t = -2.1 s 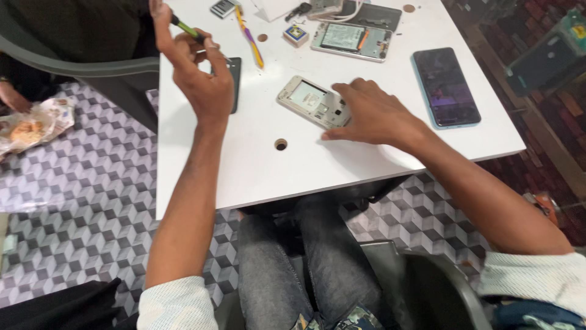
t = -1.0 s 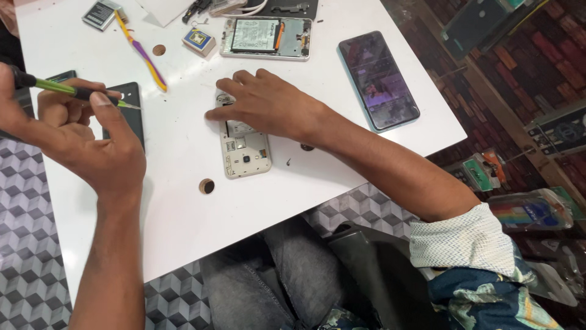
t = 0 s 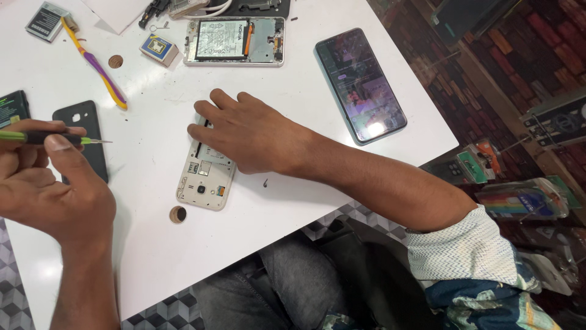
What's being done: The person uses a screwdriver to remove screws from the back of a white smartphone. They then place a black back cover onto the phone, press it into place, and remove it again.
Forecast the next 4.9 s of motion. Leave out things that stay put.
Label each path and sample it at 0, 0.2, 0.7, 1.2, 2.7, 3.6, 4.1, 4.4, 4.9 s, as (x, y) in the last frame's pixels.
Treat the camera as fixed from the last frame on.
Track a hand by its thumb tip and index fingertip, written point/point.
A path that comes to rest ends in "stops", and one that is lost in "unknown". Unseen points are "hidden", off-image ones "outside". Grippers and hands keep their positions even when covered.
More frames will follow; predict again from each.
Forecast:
green and black screwdriver: (32, 138) (30, 138) outside outside outside outside outside stops
white smartphone with open back: (209, 159) (208, 162) (215, 170) stops
left hand: (54, 145)/(59, 141) (57, 146)/(50, 140) (24, 146)/outside outside (8, 183)/outside (13, 180)/outside outside outside outside
right hand: (227, 148)/(197, 128) (237, 153)/(196, 126) (245, 178)/(193, 148) (250, 183)/(198, 142) (241, 190)/(209, 143) stops

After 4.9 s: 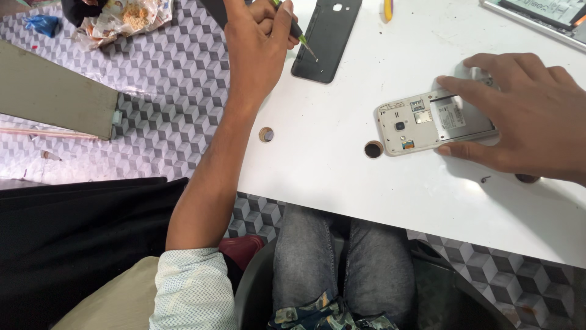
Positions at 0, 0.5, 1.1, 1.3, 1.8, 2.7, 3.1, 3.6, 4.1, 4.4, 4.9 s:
green and black screwdriver: (282, 12) (278, 11) (267, 7) (275, 8) (286, 16) (319, 13) (321, 16) (327, 19) (348, 26) (359, 34) (357, 38)
left hand: (285, 3)/outside (280, 3)/outside (271, 3)/outside outside (292, 5)/outside (326, 11)/outside (329, 13)/outside (335, 15)/outside (355, 34)/outside (365, 43)/outside (364, 46)/(329, 4)
right hand: (446, 152)/(450, 88) (444, 153)/(453, 89) (445, 155)/(453, 89) (446, 153)/(454, 89) (447, 155)/(453, 90) (455, 161)/(466, 91) (465, 155)/(475, 93) stops

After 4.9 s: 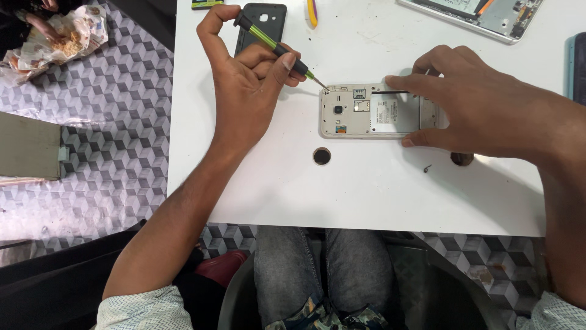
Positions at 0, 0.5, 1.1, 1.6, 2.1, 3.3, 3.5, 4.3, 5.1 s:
green and black screwdriver: (277, 50) (278, 51) (279, 51) (278, 51) (298, 61) (319, 50) (314, 54) (319, 54) (311, 50)
left hand: (287, 56)/(241, 21) (287, 57)/(243, 23) (287, 58)/(242, 21) (289, 58)/(244, 20) (308, 75)/(276, 35) (331, 68)/(311, 20) (312, 68)/(295, 22) (316, 72)/(301, 31) (326, 64)/(301, 22)

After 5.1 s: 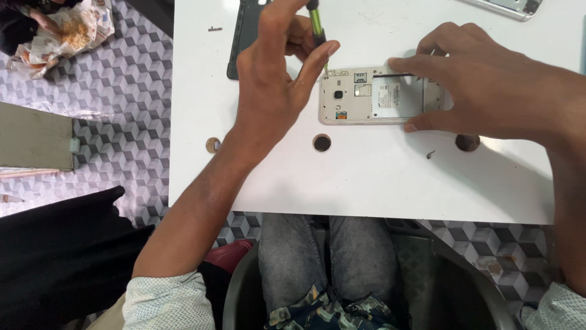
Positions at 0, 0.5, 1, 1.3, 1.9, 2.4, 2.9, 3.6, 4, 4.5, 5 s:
green and black screwdriver: (318, 31) (315, 28) (320, 33) (314, 35) (316, 33) (313, 30) (203, 37) (204, 34) (205, 37) (204, 34) (248, 48)
left hand: (334, 46)/(308, 0) (319, 45)/outside (324, 47)/(303, 0) (333, 47)/outside (335, 60)/outside (318, 42)/outside (217, 36)/outside (214, 37)/(159, 16) (214, 37)/(165, 18) (213, 36)/(161, 17) (260, 58)/(205, 23)

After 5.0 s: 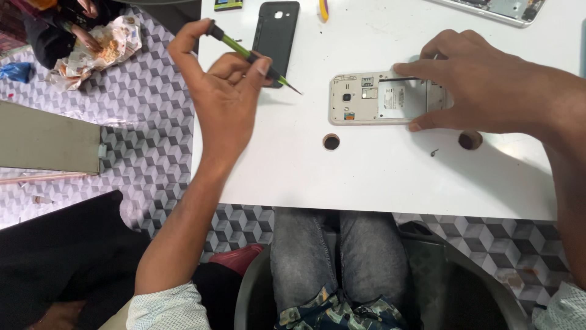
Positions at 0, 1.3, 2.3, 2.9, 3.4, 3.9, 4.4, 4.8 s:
green and black screwdriver: (250, 56) (289, 77) (289, 79) (289, 79) (295, 80) (287, 80) (294, 90) (295, 92)
left hand: (262, 65)/(210, 35) (298, 76)/(261, 45) (299, 77)/(263, 47) (299, 78)/(263, 47) (306, 85)/(264, 49) (298, 88)/(251, 59) (304, 99)/(261, 69) (304, 101)/(263, 72)

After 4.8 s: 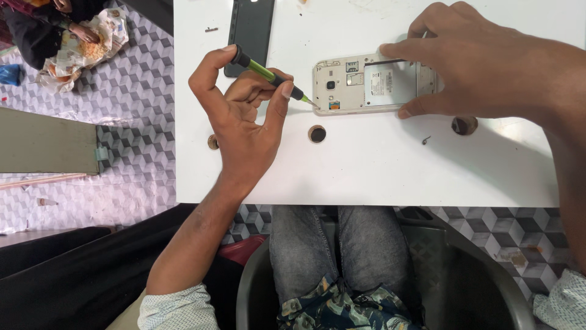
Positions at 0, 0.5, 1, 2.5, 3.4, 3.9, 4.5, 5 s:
green and black screwdriver: (273, 79) (277, 81) (304, 84) (308, 83) (296, 80) (300, 76) (307, 84) (293, 77)
left hand: (285, 87)/(234, 59) (292, 93)/(248, 64) (308, 99)/(277, 69) (319, 97)/(296, 64) (318, 101)/(286, 60) (324, 102)/(279, 54) (325, 99)/(296, 72) (320, 101)/(268, 52)

